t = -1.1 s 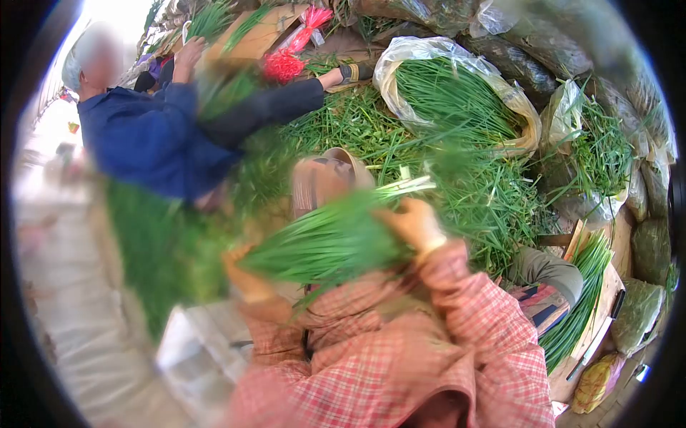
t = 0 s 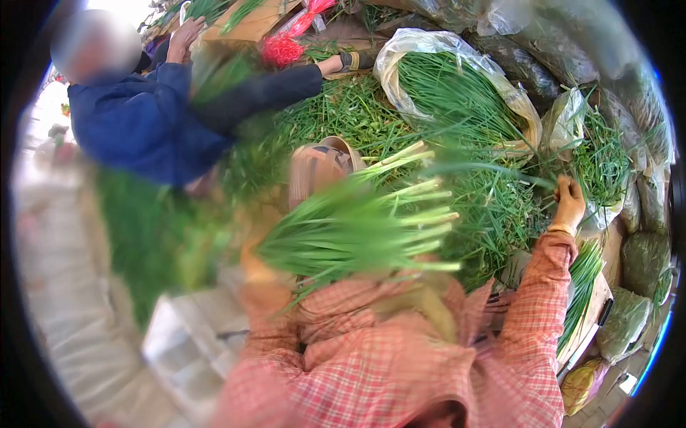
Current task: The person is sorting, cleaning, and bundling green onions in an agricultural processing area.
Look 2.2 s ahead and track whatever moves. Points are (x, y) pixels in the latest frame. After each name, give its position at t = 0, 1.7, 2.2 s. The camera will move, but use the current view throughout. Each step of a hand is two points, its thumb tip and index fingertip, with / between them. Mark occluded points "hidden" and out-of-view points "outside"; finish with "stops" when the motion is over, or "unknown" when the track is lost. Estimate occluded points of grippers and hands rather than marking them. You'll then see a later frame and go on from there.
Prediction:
bunch of green onions: (348, 228) (346, 229) (331, 227)
left hand: (252, 235)/(263, 231) (233, 234)/(249, 235) (227, 245)/(244, 237)
right hand: (556, 177)/(559, 169) (531, 200)/(538, 175) (365, 187)/(365, 190)

